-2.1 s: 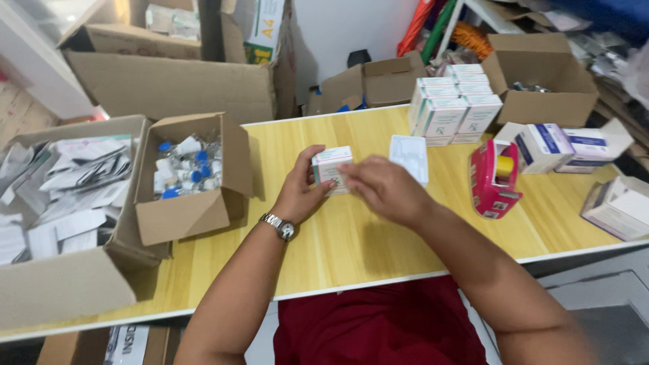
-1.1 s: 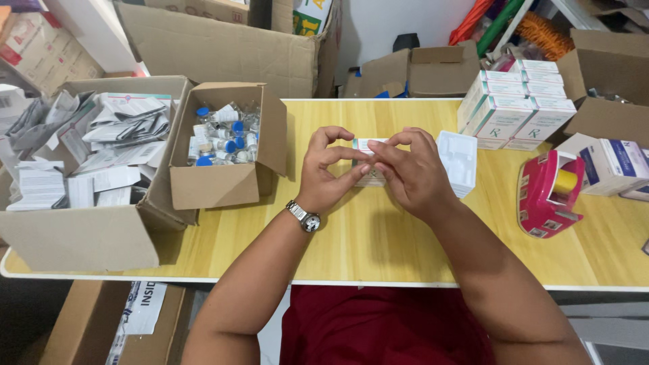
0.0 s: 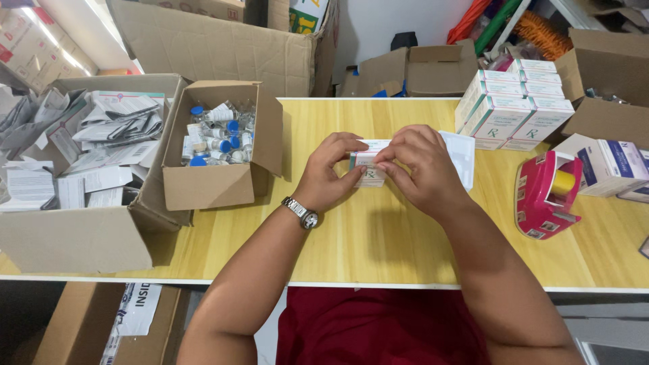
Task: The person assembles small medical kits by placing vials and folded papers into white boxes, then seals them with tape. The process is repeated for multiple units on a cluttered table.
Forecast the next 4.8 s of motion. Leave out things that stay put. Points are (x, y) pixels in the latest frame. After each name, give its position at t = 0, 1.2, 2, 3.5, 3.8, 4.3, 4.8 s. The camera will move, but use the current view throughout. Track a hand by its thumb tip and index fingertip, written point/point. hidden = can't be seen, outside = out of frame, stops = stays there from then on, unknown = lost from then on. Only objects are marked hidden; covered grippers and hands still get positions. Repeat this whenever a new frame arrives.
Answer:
white Rx medicine box: (369, 162) (365, 165) (371, 164) (506, 136) stops
stack of white plastic trays: (458, 161) (458, 161) (458, 161) (458, 161) (458, 161) (439, 164) (390, 160)
left hand: (363, 170)/(364, 146) (369, 165)/(365, 152) (368, 164)/(350, 140) (372, 175)/(359, 133) (372, 176)/(369, 145) (381, 182)/(382, 164) (392, 194)/(371, 138)
right hand: (382, 167)/(382, 160) (372, 161)/(377, 159) (373, 152)/(377, 148) (518, 139)/(513, 114) (470, 176)/(470, 156) (441, 180)/(445, 176) (389, 175)/(388, 175)

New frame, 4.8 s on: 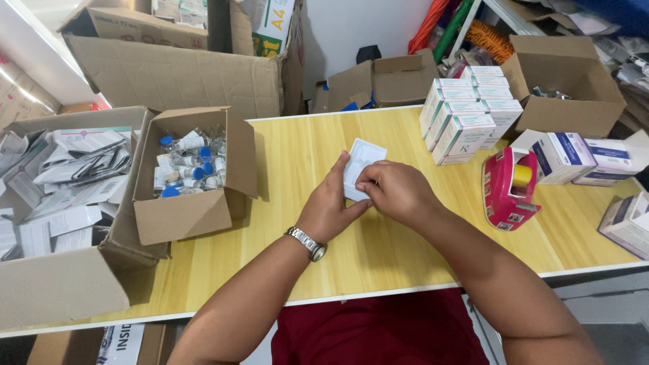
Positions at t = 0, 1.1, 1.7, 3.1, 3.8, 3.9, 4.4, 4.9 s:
stack of white plastic trays: (362, 172) (351, 173) (355, 176) (386, 153) stops
single white plastic tray: hidden (371, 147) (370, 143) (332, 171) (325, 192) stops
glass vial with blue cap: hidden hidden hidden hidden (316, 167) (320, 172) (324, 187) (322, 191)
left hand: (368, 205)/(342, 152) (359, 193)/(342, 154) (358, 189)/(343, 158) (327, 169)/(329, 155) (308, 168)/(308, 158) stops
right hand: (362, 187)/(362, 187) (367, 181)/(371, 169) (370, 172)/(376, 166) (171, 168)/(151, 156) (319, 168)/(309, 158) (321, 179)/(322, 165) (323, 196)/(321, 177) (321, 191)/(314, 160)

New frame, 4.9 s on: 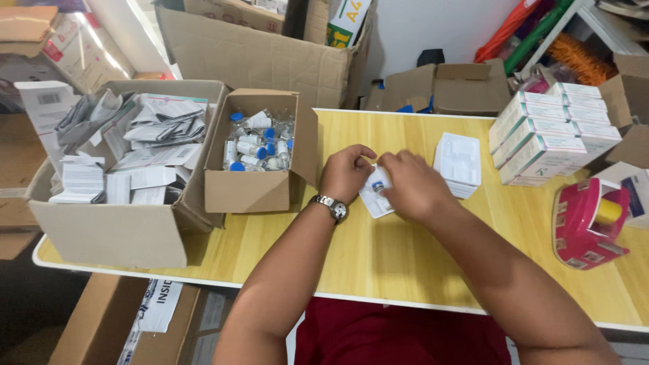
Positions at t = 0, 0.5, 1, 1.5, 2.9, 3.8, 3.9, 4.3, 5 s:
single white plastic tray: (376, 195) (378, 197) (380, 200) (385, 196) (385, 194) (389, 174) (389, 188) (388, 171) (387, 202)
small glass vial with white label: hidden hidden (280, 87) (377, 195) (375, 196) (375, 196) (375, 196) hidden hidden
folded paper leaflet: hidden hidden hidden hidden hidden hidden hidden (161, 74) (385, 193)
right hand: (381, 191)/(380, 159) (262, 124)/(254, 111) (289, 99)/(274, 75) (383, 199)/(381, 187) (396, 164)/(391, 158) (168, 112)/(169, 85) (144, 126)/(156, 104) (185, 56)/(186, 54) (388, 170)/(388, 167)

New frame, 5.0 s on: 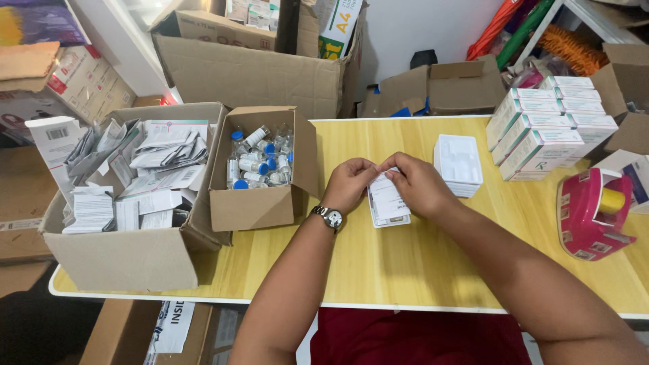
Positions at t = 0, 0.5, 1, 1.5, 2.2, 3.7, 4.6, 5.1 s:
single white plastic tray: (389, 206) (398, 204) (408, 185) (393, 186) (374, 188) (411, 213) stops
folded paper leaflet: (386, 197) (392, 196) (402, 178) (393, 181) (381, 185) (402, 206) stops
left hand: (375, 165)/(378, 173) (384, 184)/(375, 162) (384, 170)/(387, 164) (379, 170)/(383, 165) (386, 177)/(372, 155) (375, 162)/(382, 138) (384, 177)/(368, 131) (381, 193)/(358, 130)
right hand: (388, 174)/(388, 171) (393, 181)/(395, 162) (391, 181)/(391, 164) (360, 176)/(353, 156) (185, 210)/(176, 187) (413, 208)/(421, 152) (431, 183)/(432, 180) (412, 208)/(429, 173)

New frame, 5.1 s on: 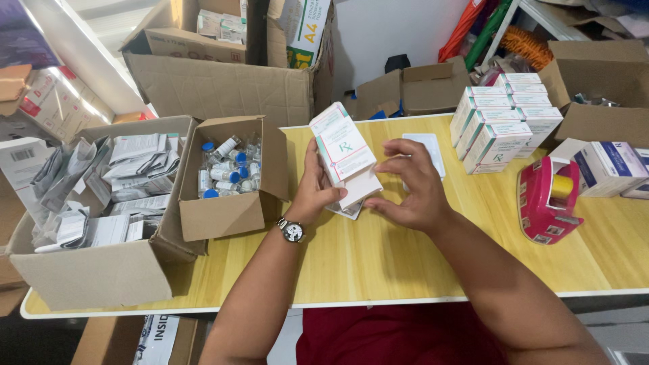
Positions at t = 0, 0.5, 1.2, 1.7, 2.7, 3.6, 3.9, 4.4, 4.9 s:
white Rx medicine box: (343, 150) (353, 155) (346, 152) (350, 154) (338, 148) (349, 175) (359, 187) (364, 197) (352, 180)
left hand: (343, 192)/(320, 133) (331, 186)/(333, 135) (339, 183)/(325, 134) (354, 201)/(322, 134) (333, 170)/(327, 144) (350, 188)/(349, 151) (358, 194)/(357, 161) (372, 220)/(385, 182) (364, 202)/(345, 151)
right hand: (368, 203)/(381, 169) (370, 188)/(373, 179) (366, 195)/(370, 184) (365, 204)/(371, 183) (368, 187)/(364, 164) (378, 193)/(362, 162) (381, 187)/(368, 166) (380, 171)/(375, 173) (360, 203)/(368, 166)

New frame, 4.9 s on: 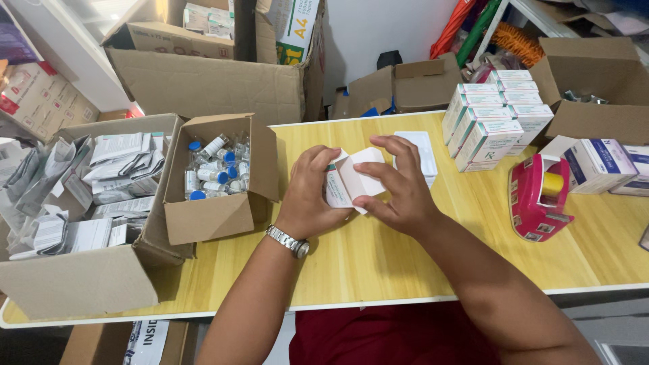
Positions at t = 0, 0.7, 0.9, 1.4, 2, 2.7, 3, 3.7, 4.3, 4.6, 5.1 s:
single white plastic tray: (342, 208) (342, 208) (340, 211) (353, 209) (365, 222) (370, 201) (362, 203) (359, 206) (358, 204) (356, 201) (373, 175)
folded paper leaflet: (340, 202) (340, 202) (341, 208) (356, 206) (368, 219) (370, 199) (362, 201) (359, 203) (358, 202) (357, 198) (372, 171)
white Rx medicine box: (345, 180) (321, 177) (328, 174) (324, 171) (325, 173) (340, 201) (339, 202) (340, 204) (340, 202) (340, 199) (355, 188)
left hand: (357, 202)/(337, 150) (328, 196)/(305, 145) (350, 192)/(314, 149) (338, 196)/(304, 148) (339, 204)/(306, 150) (359, 229)/(338, 182) (362, 233)/(343, 182) (359, 235)/(343, 185) (359, 234)/(342, 184) (360, 226)/(339, 185) (379, 219)/(340, 160)
right hand: (353, 203)/(360, 166) (361, 196)/(333, 176) (363, 207)/(328, 190) (386, 221)/(361, 184) (387, 233)/(374, 215) (385, 215)/(371, 199) (381, 216)/(368, 201) (375, 222)/(360, 208) (361, 212)/(362, 197) (367, 189)/(353, 185) (362, 180)/(383, 142)

